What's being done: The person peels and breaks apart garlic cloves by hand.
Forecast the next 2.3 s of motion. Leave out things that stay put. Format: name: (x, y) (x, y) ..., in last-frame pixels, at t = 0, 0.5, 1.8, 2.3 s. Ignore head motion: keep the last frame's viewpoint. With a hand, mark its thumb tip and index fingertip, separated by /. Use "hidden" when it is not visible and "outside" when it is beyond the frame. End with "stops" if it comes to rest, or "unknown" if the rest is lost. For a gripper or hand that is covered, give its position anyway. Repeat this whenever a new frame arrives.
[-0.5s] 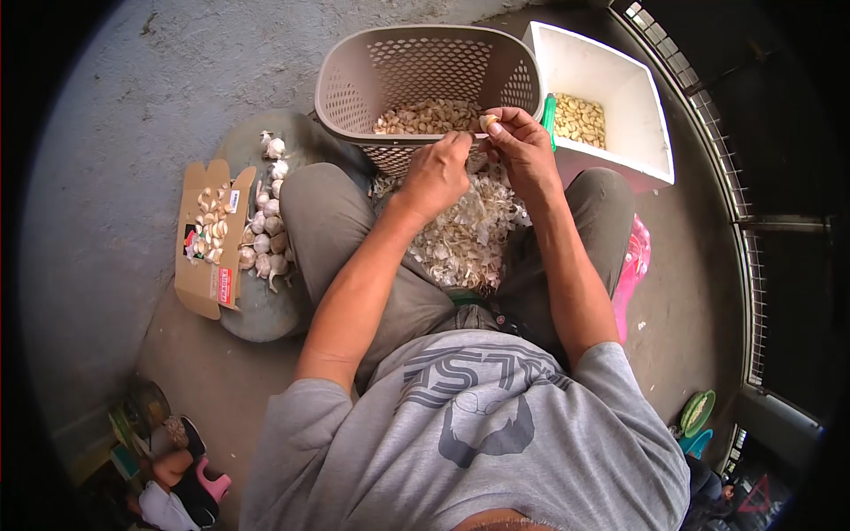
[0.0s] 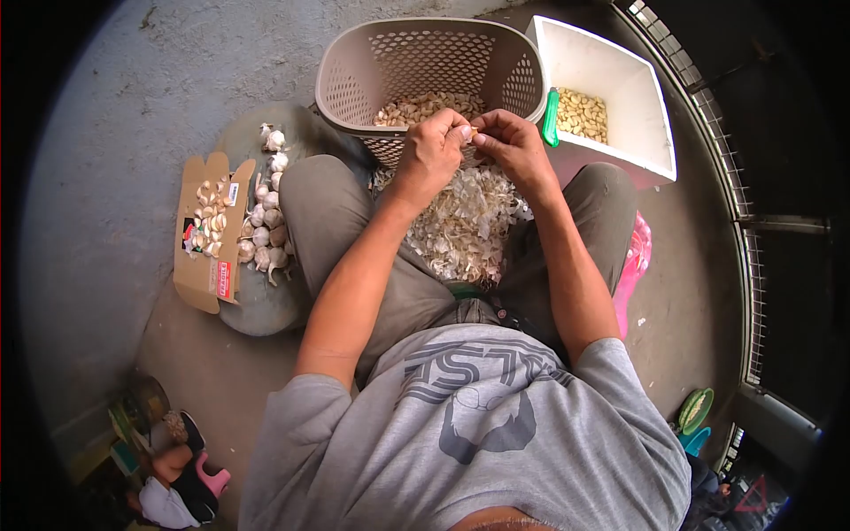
right hand: (472, 133)/(471, 128) (478, 129)/(478, 122) (487, 123)/(480, 121) (487, 121)/(480, 116)

